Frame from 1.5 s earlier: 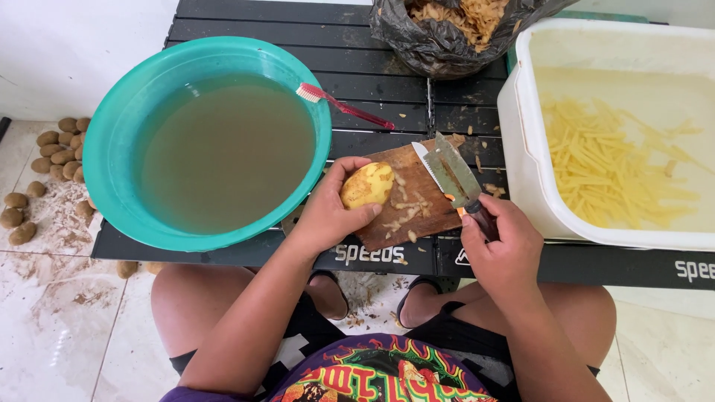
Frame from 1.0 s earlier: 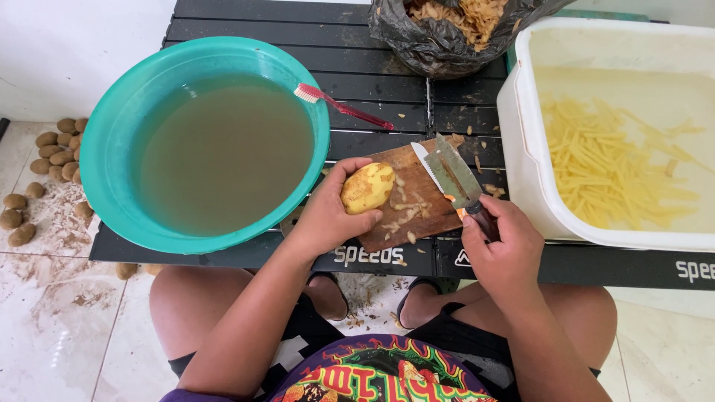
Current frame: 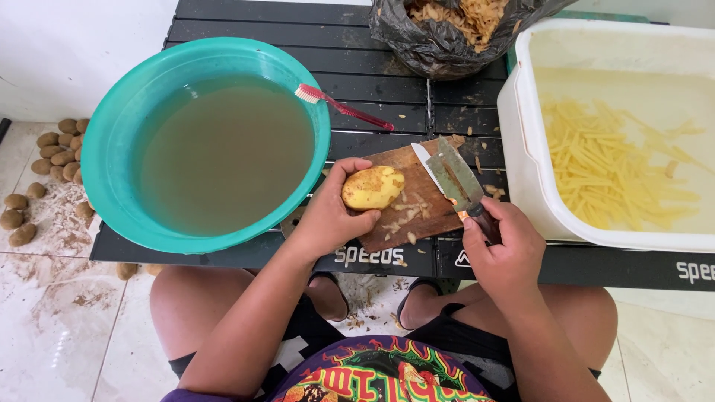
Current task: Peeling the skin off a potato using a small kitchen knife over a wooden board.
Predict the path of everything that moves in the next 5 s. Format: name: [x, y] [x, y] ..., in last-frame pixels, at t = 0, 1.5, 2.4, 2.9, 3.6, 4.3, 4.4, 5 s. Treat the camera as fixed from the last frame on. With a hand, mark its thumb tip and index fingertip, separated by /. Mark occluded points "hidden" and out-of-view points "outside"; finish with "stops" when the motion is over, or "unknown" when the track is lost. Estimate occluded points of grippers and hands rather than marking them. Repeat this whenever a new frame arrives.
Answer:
black-handled slotted peeler knife: [459, 185] [411, 179] [401, 197] [395, 201] [409, 184] [403, 191] stops
left hand: [376, 218]/[367, 167] [346, 178]/[367, 155] [340, 172]/[367, 157] [344, 173]/[370, 164] [343, 177]/[364, 157] [349, 176]/[367, 156] [349, 176]/[367, 157] [350, 183]/[364, 159]
right hand: [471, 217]/[484, 200] [439, 206]/[443, 187] [430, 216]/[433, 203] [424, 219]/[427, 206] [436, 209]/[440, 198] [427, 212]/[437, 202] [426, 211]/[436, 203] [424, 219]/[433, 207]

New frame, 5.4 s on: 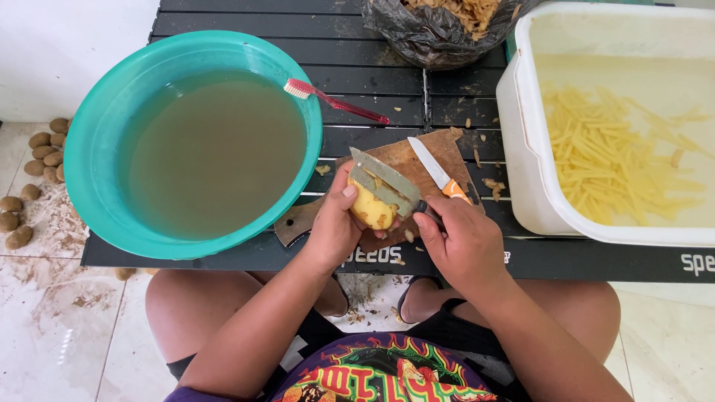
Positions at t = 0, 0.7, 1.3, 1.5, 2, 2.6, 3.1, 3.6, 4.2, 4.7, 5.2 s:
partly peeled yellow potato: [372, 199] [369, 204] [397, 224] [404, 230] [376, 205] [362, 193] [358, 187] [364, 192] [363, 193] [366, 194] [376, 204]
black-handled slotted peeler knife: [394, 189] [421, 166] [420, 168] [420, 165] [442, 156] [427, 167] [392, 211] [389, 210] [394, 209] [395, 214] [394, 206]
left hand: [352, 189]/[368, 163] [347, 206]/[362, 166] [408, 255]/[407, 184] [423, 260]/[420, 194] [361, 198]/[383, 168] [346, 189]/[359, 162] [338, 180]/[354, 158] [342, 187]/[359, 165] [343, 188]/[359, 161] [344, 189]/[361, 160] [361, 201]/[373, 166]
right hand: [418, 216]/[427, 203] [438, 197]/[458, 187] [435, 197]/[457, 188] [435, 197]/[457, 188] [453, 192]/[471, 180] [451, 201]/[452, 187] [419, 226]/[428, 210] [414, 228]/[424, 217] [420, 228]/[432, 218] [422, 233]/[434, 224] [419, 229]/[432, 218]

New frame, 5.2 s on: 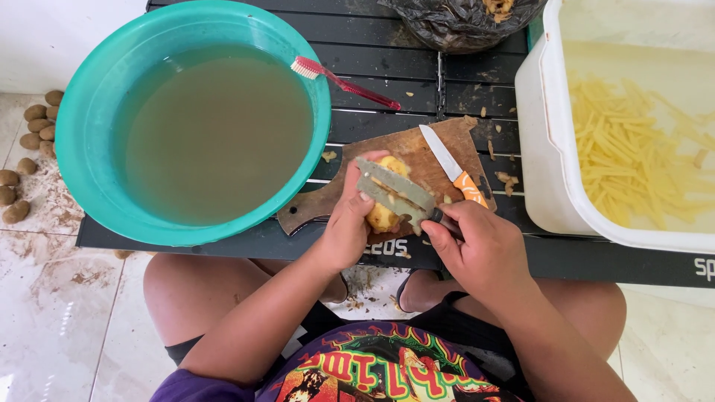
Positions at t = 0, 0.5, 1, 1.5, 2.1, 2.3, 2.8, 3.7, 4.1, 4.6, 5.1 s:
partly peeled yellow potato: [385, 194] [382, 192] [418, 224] [412, 225] [372, 187] [379, 194] [395, 202] [390, 195] [392, 195] stops
black-handled slotted peeler knife: [404, 198] [437, 171] [431, 168] [437, 160] [452, 154] stops
left hand: [370, 191]/[384, 154] [365, 189]/[381, 153] [429, 253]/[427, 170] [428, 248]/[419, 185] [382, 207]/[374, 148] [389, 223]/[378, 152] [404, 235]/[393, 164] [397, 224]/[387, 164] [404, 226]/[391, 164] [402, 226]/[391, 163] [391, 215]/[389, 157]
right hand: [430, 222]/[443, 212] [454, 201]/[474, 191] [445, 199]/[468, 187] [450, 193]/[473, 182] [467, 186]/[490, 175] [462, 186]/[487, 175] [464, 185]/[491, 180] [460, 185]/[481, 181] [464, 187]/[483, 182] stops

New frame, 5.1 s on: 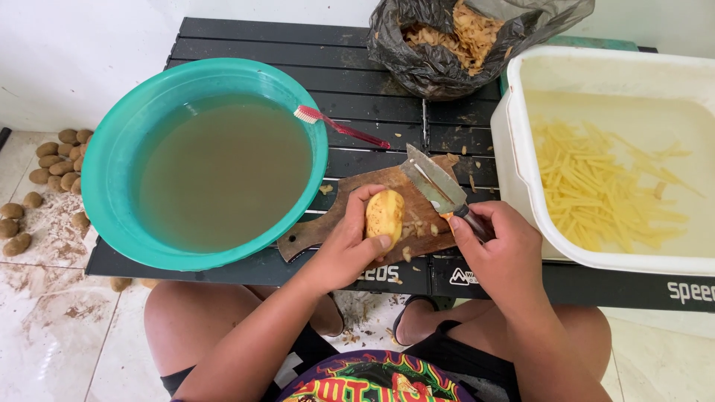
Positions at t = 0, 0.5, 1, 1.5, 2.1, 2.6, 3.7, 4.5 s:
partly peeled yellow potato: [384, 219] [378, 214] [372, 208] [382, 222] [385, 227] [384, 217] [373, 208] [385, 221]
black-handled slotted peeler knife: [441, 188] [436, 192] [408, 218] [405, 213] [443, 178] [442, 181] [399, 224] [403, 211]
left hand: [385, 242]/[382, 190] [396, 242]/[376, 190] [395, 245]/[375, 174] [402, 254]/[388, 197] [396, 260]/[379, 181] [387, 240]/[381, 185] [375, 242]/[368, 176] [377, 251]/[379, 194]
right hand: [453, 217]/[471, 212] [449, 219]/[469, 212] [433, 236]/[439, 227] [426, 238]/[437, 227] [457, 223]/[445, 196] [459, 221]/[461, 186] [421, 245]/[427, 234] [425, 238]/[434, 227]

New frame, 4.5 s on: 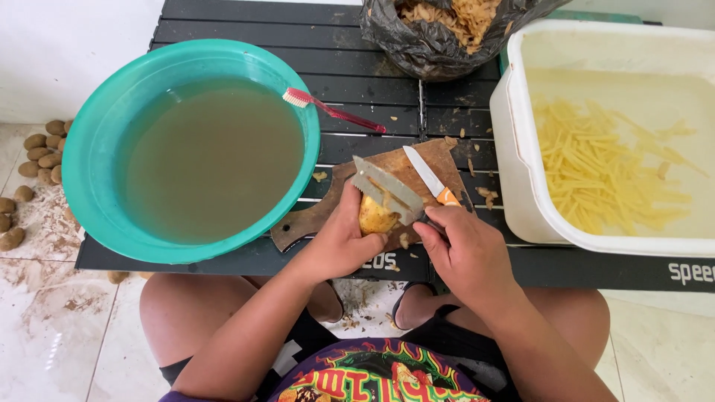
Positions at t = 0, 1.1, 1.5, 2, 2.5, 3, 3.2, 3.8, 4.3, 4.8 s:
partly peeled yellow potato: [379, 209] [371, 193] [371, 190] [394, 220] [382, 204] [375, 204] [375, 203] [377, 211] [389, 221] [386, 215]
black-handled slotted peeler knife: [397, 198] [410, 192] [405, 205] [411, 184] [429, 162] [418, 182] [418, 197] [407, 203] [421, 172] [432, 167]
left hand: [371, 239]/[372, 180] [373, 221]/[365, 162] [384, 223]/[366, 158] [399, 252]/[395, 193] [392, 246]/[379, 168] [391, 245]/[371, 173] [392, 242]/[370, 170] [401, 250]/[382, 178] [405, 258]/[396, 179] [403, 255]/[390, 173]
right hand: [420, 225]/[429, 214] [435, 221]/[440, 201] [433, 230]/[435, 214] [437, 218]/[444, 202] [451, 207]/[428, 185] [441, 214]/[448, 198] [442, 223]/[450, 211] [429, 226]/[436, 215] [443, 205]/[446, 175] [449, 211]/[422, 187]

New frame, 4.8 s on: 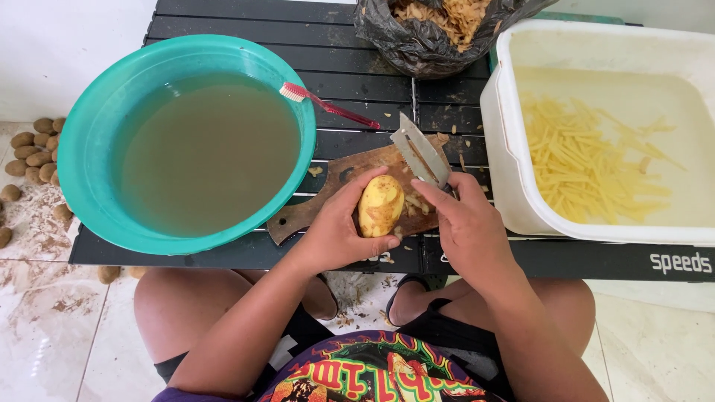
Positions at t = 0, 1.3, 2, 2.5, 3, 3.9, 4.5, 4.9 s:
partly peeled yellow potato: [381, 205] [364, 195] [375, 211] [373, 202] [370, 198] [368, 193] [365, 185] [359, 183]
black-handled slotted peeler knife: [426, 160] [393, 205] [405, 169] [425, 153] [423, 166] [437, 156] [429, 155] [431, 160]
left hand: [398, 245]/[385, 164] [376, 234]/[358, 158] [385, 249]/[380, 171] [378, 245]/[370, 165] [380, 236]/[360, 169] [372, 227]/[361, 167] [350, 203]/[358, 150] [362, 196]/[359, 159]
right hand: [442, 202]/[416, 179] [414, 222]/[421, 212] [425, 201]/[436, 180] [439, 196]/[430, 165] [414, 212]/[441, 175] [418, 194]/[448, 162] [435, 201]/[452, 175] [445, 199]/[457, 183]

